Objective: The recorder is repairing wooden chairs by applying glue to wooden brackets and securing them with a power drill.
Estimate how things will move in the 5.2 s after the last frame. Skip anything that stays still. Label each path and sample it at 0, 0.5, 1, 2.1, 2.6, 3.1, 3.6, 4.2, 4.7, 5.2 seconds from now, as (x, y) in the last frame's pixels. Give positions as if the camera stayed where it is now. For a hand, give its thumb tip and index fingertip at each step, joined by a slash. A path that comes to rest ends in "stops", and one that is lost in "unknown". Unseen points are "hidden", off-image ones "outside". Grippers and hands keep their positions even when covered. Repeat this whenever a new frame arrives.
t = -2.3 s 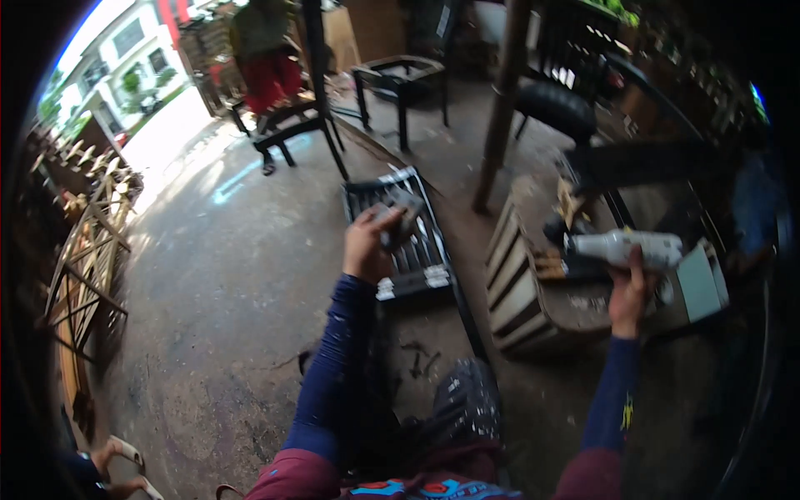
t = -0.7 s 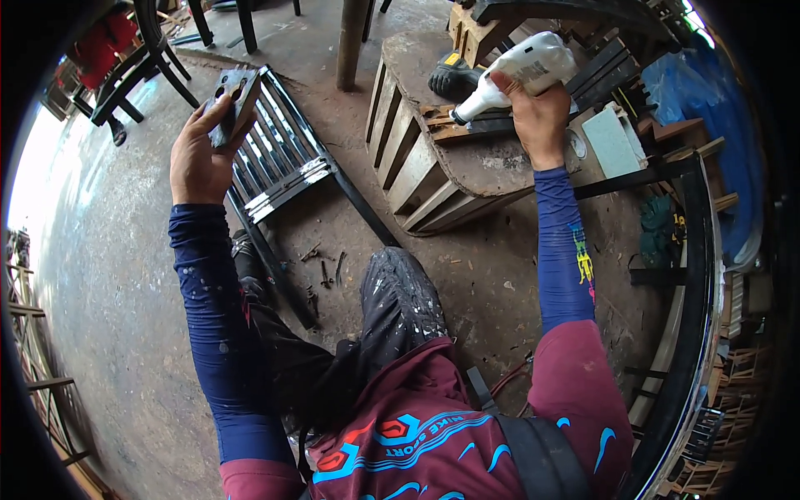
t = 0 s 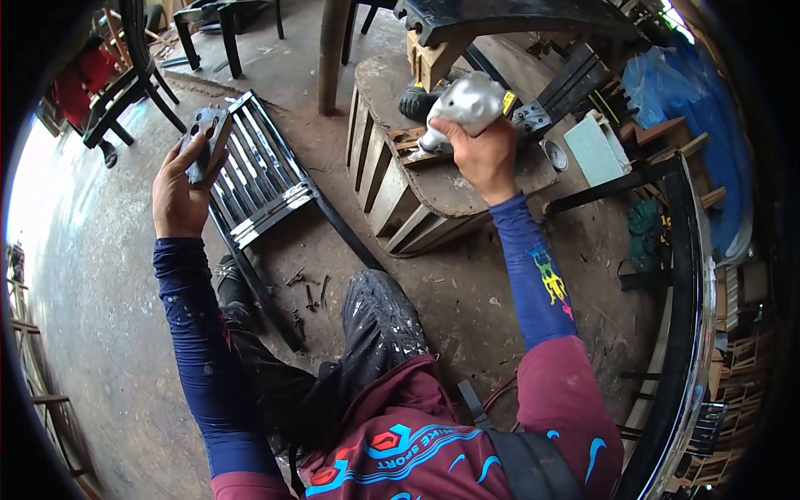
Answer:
white plastic glue bottle: (465, 109) (472, 106) (474, 118) (466, 101) (476, 83) (454, 87) (446, 75) (470, 81) (463, 77) (465, 77)
dark wooden corner bracket with holes: (205, 141) (267, 151) (440, 213) (319, 161) (261, 146) (253, 150) (248, 150) (250, 155) stops
left hand: (194, 140)/(200, 131) (264, 152)/(262, 134) (440, 221)/(417, 176) (318, 167)/(313, 124) (249, 141)/(242, 130) (243, 144)/(234, 132) (242, 145)/(229, 134) (239, 145)/(229, 130) (248, 146)/(235, 133) (247, 148)/(231, 135)
right hand: (442, 115)/(457, 104) (451, 117)/(467, 107) (458, 120)/(475, 113) (443, 112)/(459, 99) (438, 93)/(462, 79) (434, 93)/(450, 84) (419, 94)/(441, 78) (440, 95)/(458, 82) (434, 94)/(453, 77) (438, 85)/(450, 74)

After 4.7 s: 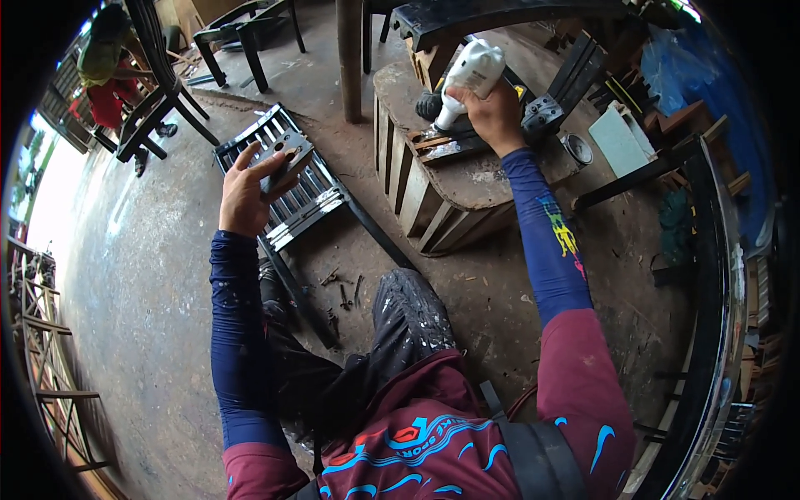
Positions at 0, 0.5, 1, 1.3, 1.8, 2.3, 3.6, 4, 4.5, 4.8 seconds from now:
white plastic glue bottle: (470, 77) (471, 77) (465, 82) (473, 82) (476, 77) (472, 91) (566, 163) (576, 198) (599, 232) (650, 229)
dark wooden corner bracket with holes: (286, 160) (285, 160) (278, 162) (286, 163) (283, 166) (298, 155) (397, 156) (409, 143) (407, 117) (485, 216)
left hand: (276, 153)/(265, 142) (276, 155)/(261, 145) (275, 155)/(259, 144) (280, 156)/(263, 144) (272, 156)/(262, 143) (293, 159)/(289, 136) (389, 150)/(386, 159) (408, 137)/(404, 145) (401, 114)/(400, 124) (469, 223)/(482, 198)
right hand: (444, 96)/(461, 79) (447, 88)/(458, 77) (442, 96)/(454, 85) (445, 96)/(457, 85) (445, 90)/(460, 77) (453, 106)/(467, 95) (595, 164)/(575, 149) (602, 199)/(584, 185) (623, 235)/(610, 215) (662, 239)/(665, 212)

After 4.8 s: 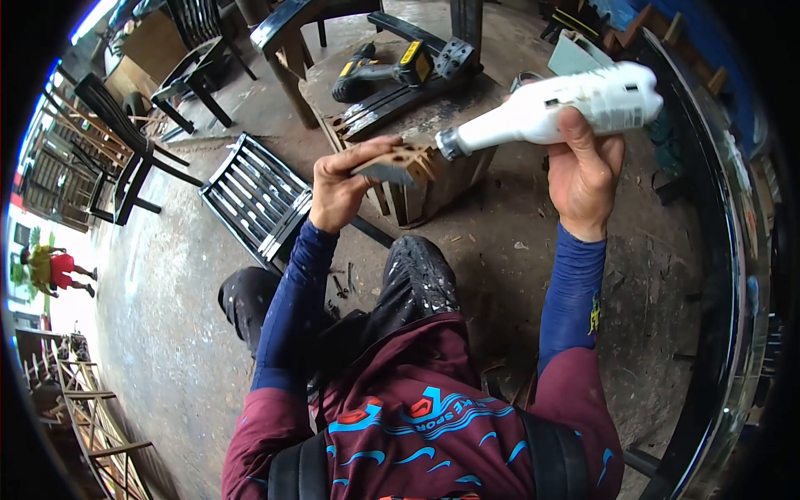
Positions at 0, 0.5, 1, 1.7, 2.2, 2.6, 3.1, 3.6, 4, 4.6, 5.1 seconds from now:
white plastic glue bottle: (559, 109) (548, 100) (537, 91) (460, 58) (474, 44) (455, 41) (445, 36) (469, 50) (478, 55) (498, 71) (488, 61)
dark wooden corner bracket with holes: (398, 164) (414, 173) (373, 158) (386, 171) (400, 164) (396, 162) (374, 148) (362, 159) (359, 157) (373, 157) (371, 153)
left hand: (384, 174)/(389, 148) (399, 181)/(402, 162) (362, 170)/(362, 138) (369, 173)/(393, 158) (383, 168)/(405, 148) (380, 163)/(402, 143) (368, 160)/(366, 130) (363, 167)/(362, 137) (359, 164)/(359, 137) (363, 166)/(364, 134) (367, 163)/(367, 131)
right hand: (574, 112)/(574, 85) (580, 89)/(559, 74) (573, 80)/(550, 67) (463, 38)/(460, 32) (473, 24)/(477, 11) (449, 23)/(459, 5) (423, 24)/(435, 9) (438, 40)/(450, 26) (467, 43)/(474, 27) (505, 47)/(506, 33) (490, 42)/(495, 27)

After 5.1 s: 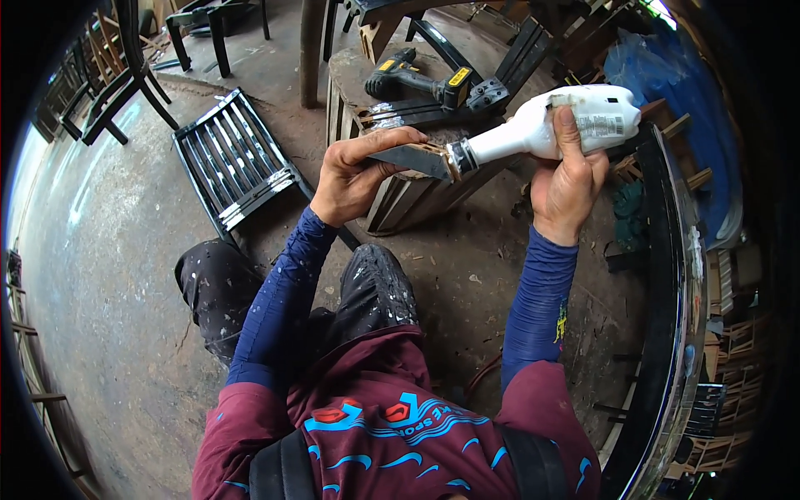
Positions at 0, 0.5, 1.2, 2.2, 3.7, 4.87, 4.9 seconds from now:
white plastic glue bottle: (554, 126) (572, 134) (569, 136) (557, 135) (566, 129) (449, 255) (461, 241)
dark wooden corner bracket with holes: (414, 160) (410, 165) (410, 166) (415, 165) (377, 135) (374, 174) (377, 177)
left hand: (405, 168)/(419, 138) (398, 171)/(412, 144) (398, 166)/(413, 139) (406, 173)/(419, 147) (362, 139)/(381, 125) (372, 186)/(373, 164) (377, 191)/(378, 167)
right hand: (569, 115)/(569, 101) (586, 128)/(590, 110) (581, 127)/(581, 111) (571, 122)/(570, 110) (591, 129)/(571, 109) (464, 251)/(449, 249) (475, 242)/(459, 237)

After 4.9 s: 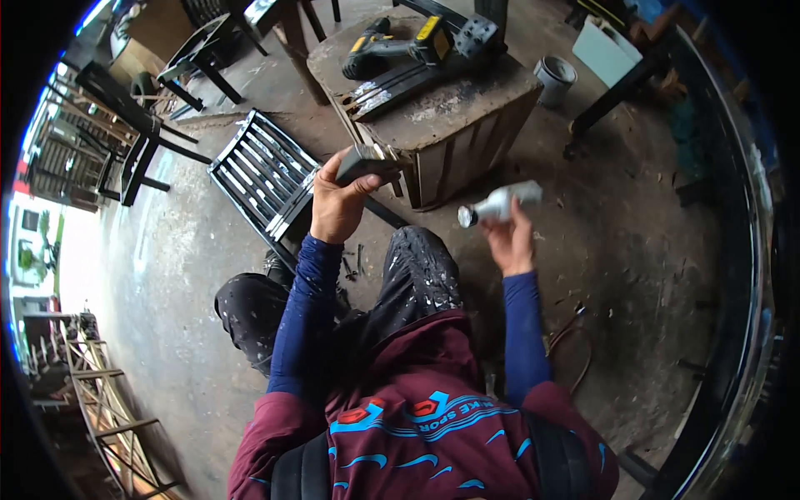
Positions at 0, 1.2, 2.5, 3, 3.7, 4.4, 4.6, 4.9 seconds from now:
white plastic glue bottle: (501, 204) (651, 73) (520, 49) (521, 40) (536, 53) (526, 40) (516, 47) (520, 71)
dark wooden corner bracket with holes: (371, 164) (392, 158) (390, 157) (385, 151) (382, 150) (381, 160) (383, 174) (382, 175)
left hand: (373, 179)/(370, 154) (377, 171)/(379, 142) (389, 170)/(388, 135) (375, 176)/(377, 132) (379, 165)/(373, 129) (383, 174)/(380, 142) (379, 189)/(386, 154) (378, 194)/(385, 158)
right hand: (517, 201)/(499, 199) (654, 67)/(647, 38) (471, 45)/(488, 11) (477, 28)/(488, 4) (483, 46)/(499, 18) (454, 70)/(454, 33) (450, 78)/(434, 34) (449, 115)/(428, 68)

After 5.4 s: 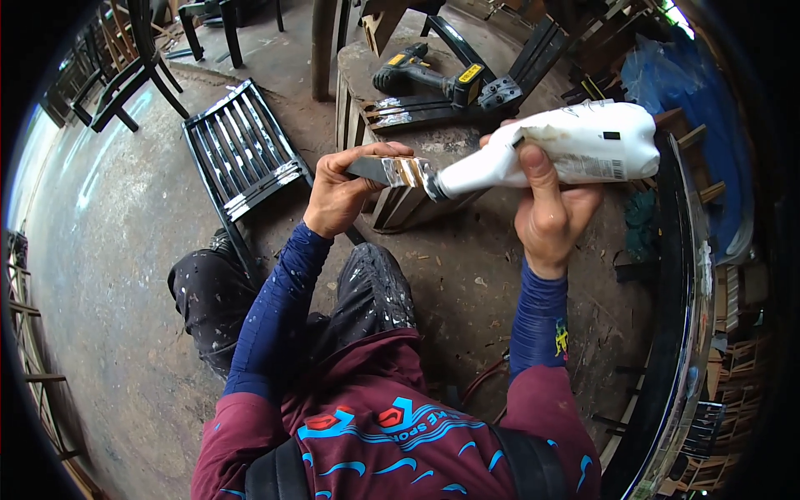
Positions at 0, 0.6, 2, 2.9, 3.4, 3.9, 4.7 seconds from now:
white plastic glue bottle: (552, 150) (541, 188) (458, 336) (462, 330) (466, 324) stops
dark wooden corner bracket with holes: (389, 171) (343, 142) (373, 110) (224, 182) (211, 130) (248, 134) (382, 164)
gray and yellow cordless drill: (425, 77) (425, 77) (425, 77) (425, 77) (425, 77) (437, 83) (552, 259)
left hand: (391, 180)/(400, 157) (350, 157)/(349, 134) (374, 95)/(369, 103) (218, 183)/(225, 180) (194, 136)/(210, 136) (236, 135)/(242, 137) (376, 162)/(381, 164)
right hand: (529, 143)/(544, 117) (534, 191)/(534, 175) (466, 333)/(475, 336) (347, 205)/(348, 207) (346, 215)/(345, 216) (420, 89)/(425, 77) (532, 255)/(534, 259)

